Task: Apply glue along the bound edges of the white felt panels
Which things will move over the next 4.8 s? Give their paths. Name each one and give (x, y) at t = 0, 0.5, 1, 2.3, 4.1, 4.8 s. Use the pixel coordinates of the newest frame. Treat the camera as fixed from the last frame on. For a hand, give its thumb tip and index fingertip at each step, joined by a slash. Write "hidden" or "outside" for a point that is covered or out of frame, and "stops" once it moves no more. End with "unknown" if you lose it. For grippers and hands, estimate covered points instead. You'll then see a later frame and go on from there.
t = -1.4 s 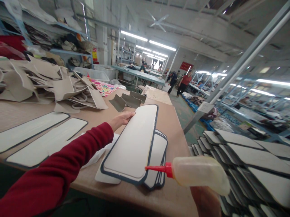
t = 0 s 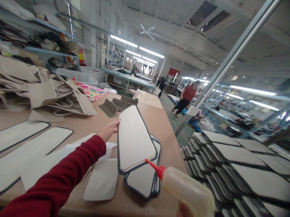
glue squeeze bottle with red nozzle: hidden (167, 188) (148, 159) (221, 171) (220, 180) (219, 180)
white felt panel with dark binding: hidden hidden hidden (127, 156) (115, 156) (123, 172)

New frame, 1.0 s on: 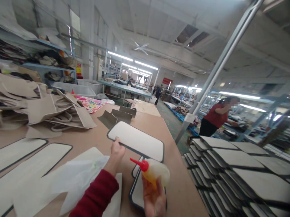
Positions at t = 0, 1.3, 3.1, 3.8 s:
glue squeeze bottle with red nozzle: (154, 171) (224, 177) (225, 187) (224, 186)
white felt panel with dark binding: hidden (135, 169) (123, 170) (131, 187)
right hand: (163, 178)/(158, 171) (229, 184)/(220, 167) (225, 195)/(229, 189) (224, 194)/(234, 181)

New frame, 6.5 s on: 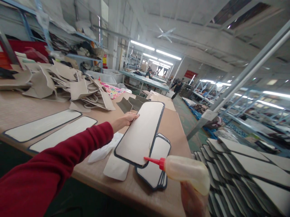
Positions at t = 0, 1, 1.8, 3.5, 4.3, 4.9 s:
glue squeeze bottle with red nozzle: (186, 171) (234, 167) (245, 173) hidden (187, 168) (170, 167)
white felt panel with dark binding: (142, 138) (140, 141) (135, 152) (136, 157) (144, 159) (145, 155)
right hand: (184, 177)/(188, 169) (235, 171)/(241, 160) (246, 178)/(259, 163) unknown

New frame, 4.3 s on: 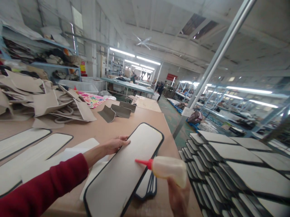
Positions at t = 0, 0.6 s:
glue squeeze bottle with red nozzle: (168, 169) (151, 172)
right hand: (167, 177)/(174, 166) (155, 171)/(162, 159)

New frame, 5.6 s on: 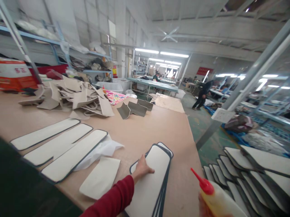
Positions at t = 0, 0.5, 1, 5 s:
white felt panel with dark binding: hidden hidden (145, 180) (106, 173)

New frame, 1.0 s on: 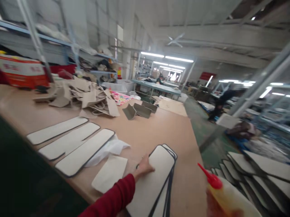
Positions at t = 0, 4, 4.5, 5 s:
white felt panel with dark binding: (152, 180) (124, 168) (129, 174) (120, 171)
left hand: (158, 169)/(154, 157) (145, 144)/(145, 146) (144, 145)/(141, 146) (136, 143)/(132, 145)

